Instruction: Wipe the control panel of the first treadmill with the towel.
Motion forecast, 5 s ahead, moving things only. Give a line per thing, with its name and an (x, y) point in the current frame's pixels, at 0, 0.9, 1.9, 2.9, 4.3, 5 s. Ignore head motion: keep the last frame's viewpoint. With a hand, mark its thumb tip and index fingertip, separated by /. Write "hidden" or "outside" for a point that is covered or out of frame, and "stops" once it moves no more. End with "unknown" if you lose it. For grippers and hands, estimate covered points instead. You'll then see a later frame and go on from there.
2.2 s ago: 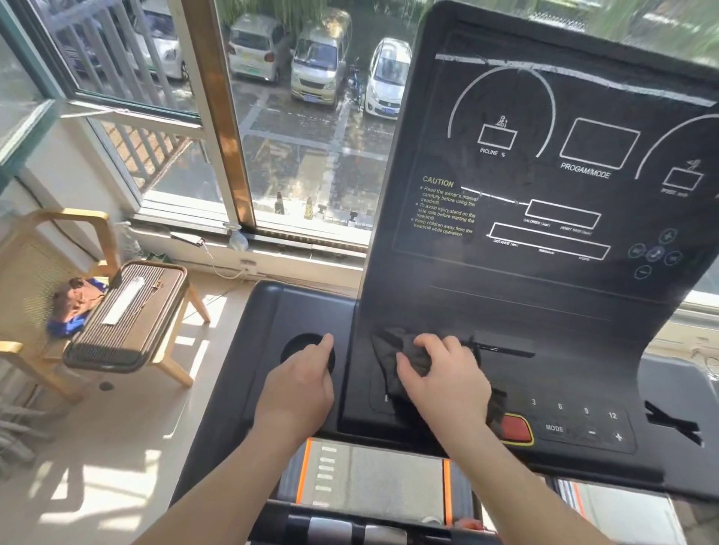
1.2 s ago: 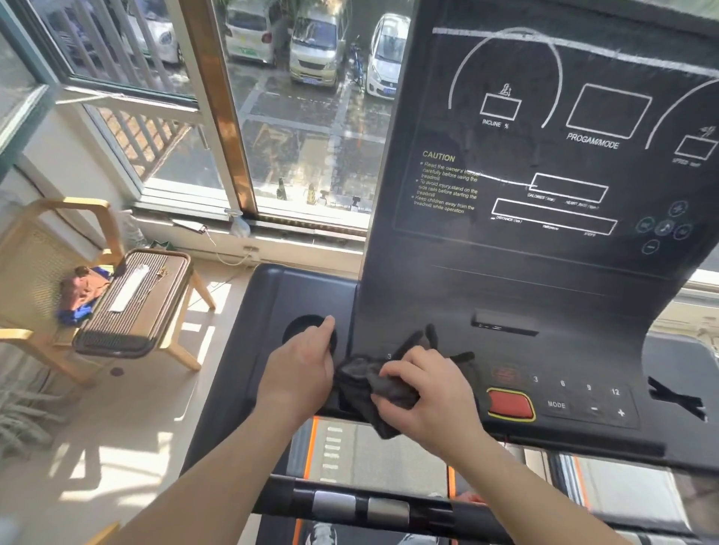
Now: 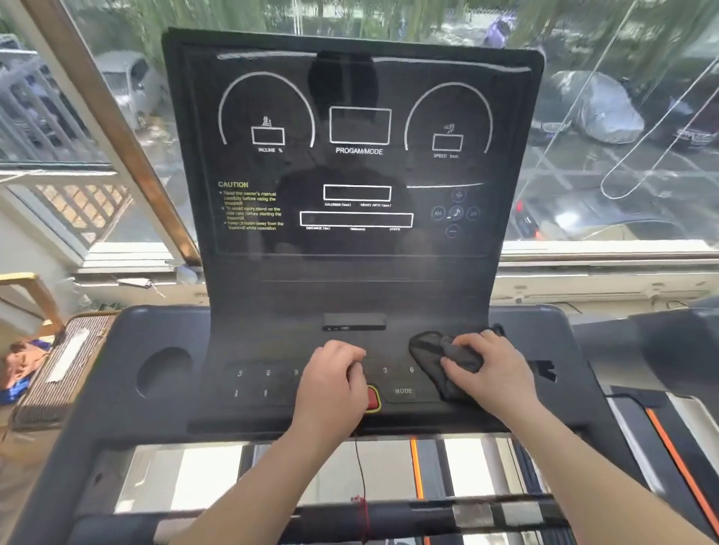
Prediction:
dark gray towel: (452, 362) (292, 291) (272, 276) (294, 341) (277, 365) (275, 367)
left hand: (350, 366)/(362, 357) (224, 377)/(236, 362) (206, 350)/(217, 336) (268, 365)/(276, 334) (288, 367)/(257, 332) (306, 377)/(276, 332)
right hand: (443, 357)/(452, 344) (296, 318)/(281, 308) (247, 265)/(246, 263) (332, 257)/(323, 277) (316, 356)/(304, 347) (344, 336)/(327, 330)

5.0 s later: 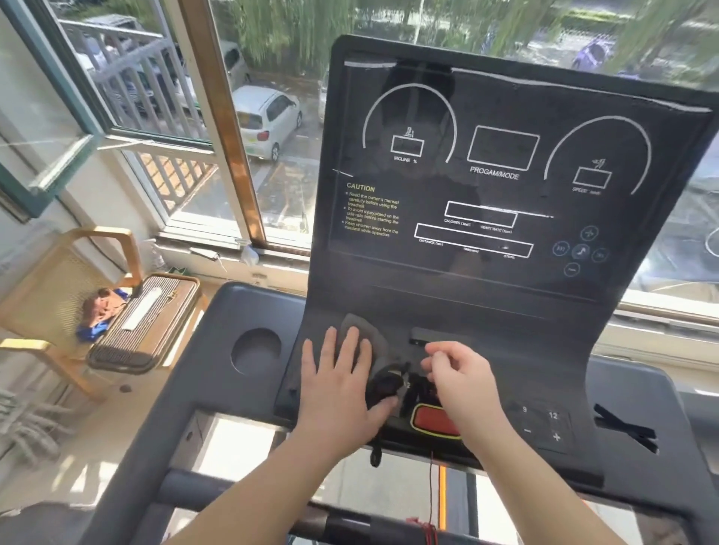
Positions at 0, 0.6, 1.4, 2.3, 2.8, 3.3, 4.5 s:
dark gray towel: (365, 371) (359, 382) (406, 384) (576, 458) (579, 458) (558, 387) (294, 286)
left hand: (396, 389)/(368, 336) (364, 416)/(373, 377) (423, 375)/(417, 365) (585, 509)/(597, 470) (594, 504)/(605, 476) (550, 427)/(574, 397) (290, 299)/(291, 286)
right hand: (442, 356)/(426, 347) (425, 369)/(409, 362) (552, 399)/(571, 374) (638, 396)/(599, 396) (619, 386)/(594, 401) (624, 368)/(591, 383) (422, 312)/(411, 320)

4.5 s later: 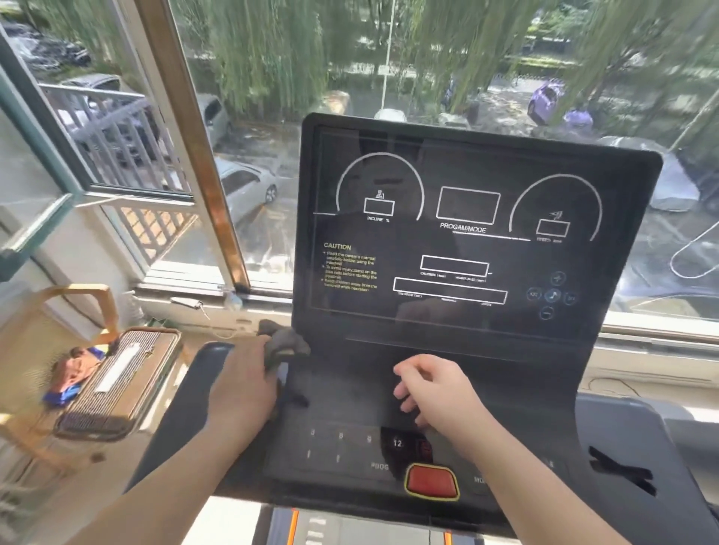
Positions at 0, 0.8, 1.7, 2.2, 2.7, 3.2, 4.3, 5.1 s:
dark gray towel: (275, 346) (339, 331) (532, 372) (438, 342) (563, 373) (603, 238) (585, 169) (516, 226)
left hand: (272, 360)/(272, 346) (327, 365)/(343, 335) (541, 401)/(554, 393) (440, 368)/(434, 350) (555, 387)/(570, 379) (595, 268)/(625, 237) (554, 197)/(609, 157) (487, 243)/(531, 226)
right hand: (405, 367)/(395, 377) (444, 339)/(431, 338) (600, 354)/(568, 359) (592, 353)/(568, 352) (597, 355)/(547, 380) (617, 302)/(577, 301) (631, 291)/(572, 297) (623, 293)/(576, 299)

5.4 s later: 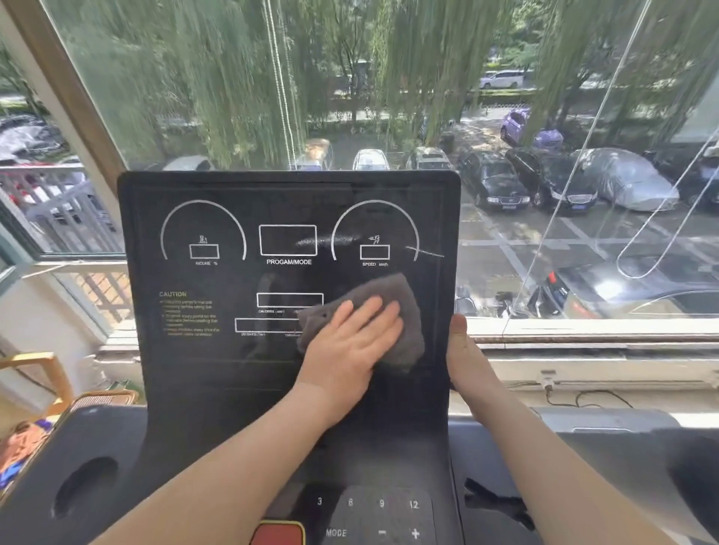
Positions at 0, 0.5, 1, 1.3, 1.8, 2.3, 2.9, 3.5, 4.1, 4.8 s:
dark gray towel: (376, 321) (338, 320) (316, 229) (333, 349) (289, 295) (249, 240) (246, 251) (195, 226) (151, 233) (142, 235)
left hand: (354, 357)/(390, 323) (325, 365)/(351, 319) (300, 266)/(327, 222) (305, 361)/(340, 363) (269, 327)/(307, 299) (248, 281)/(264, 233) (240, 286)/(258, 243) (183, 261)/(204, 214) (118, 261)/(162, 231) (121, 252)/(156, 233)
right hand: (458, 306)/(439, 320) (458, 312)/(450, 322) (457, 316)/(451, 325) (416, 274)/(433, 243) (316, 182)/(325, 160) (299, 190)/(326, 165) (289, 195)/(330, 169) (277, 199)/(329, 169) (189, 190)/(217, 156) (184, 191)/(194, 168)

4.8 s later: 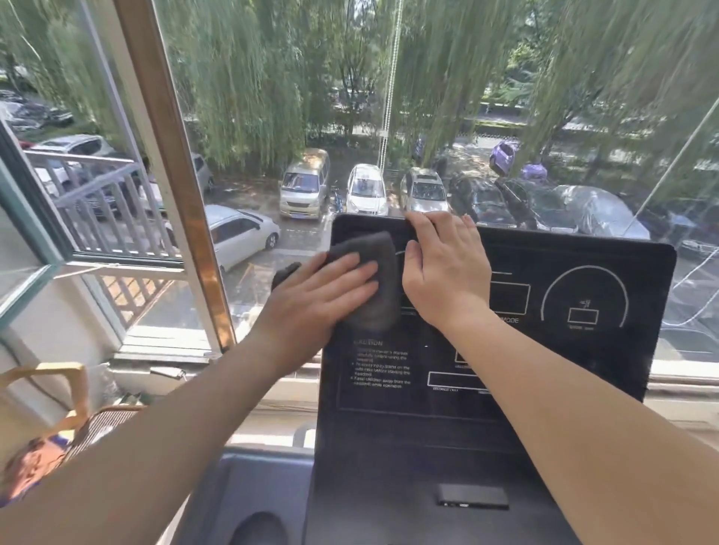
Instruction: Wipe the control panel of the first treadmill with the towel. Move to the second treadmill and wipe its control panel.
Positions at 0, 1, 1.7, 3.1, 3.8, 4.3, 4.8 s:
dark gray towel: (354, 281) (360, 502) outside hidden hidden hidden hidden
left hand: (331, 298)/(366, 280) (350, 542)/(360, 496) outside unknown
right hand: (415, 242)/(413, 216) (405, 488)/(390, 480) outside unknown

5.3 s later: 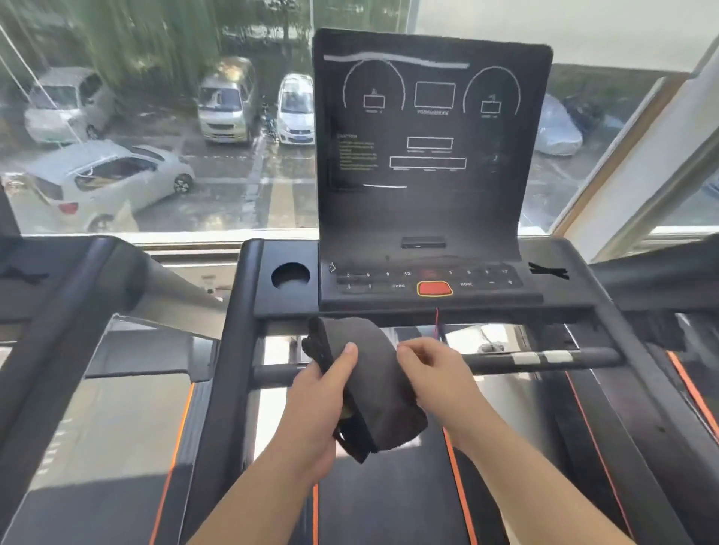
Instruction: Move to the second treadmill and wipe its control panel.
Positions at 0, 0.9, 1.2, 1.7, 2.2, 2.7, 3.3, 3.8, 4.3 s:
dark gray towel: (368, 384) (369, 174) (325, 49) (344, 59) (342, 106) (369, 150) (374, 121) (380, 129) (410, 127)
left hand: (357, 343)/(363, 344) (350, 134)/(353, 151) (328, 21)/(335, 45) (361, 89)/(351, 43) (329, 124)/(351, 96) (358, 168)/(384, 147) (364, 135)/(391, 118) (369, 145)/(397, 123) (408, 145)/(432, 122)
right hand: (403, 350)/(392, 359) (405, 99)/(395, 98) (395, 35)/(390, 26) (399, 45)/(388, 31) (396, 43)/(387, 33) (398, 34)/(387, 30) (400, 15)/(391, 41) (433, 24)/(419, 33) (432, 30)/(420, 30)

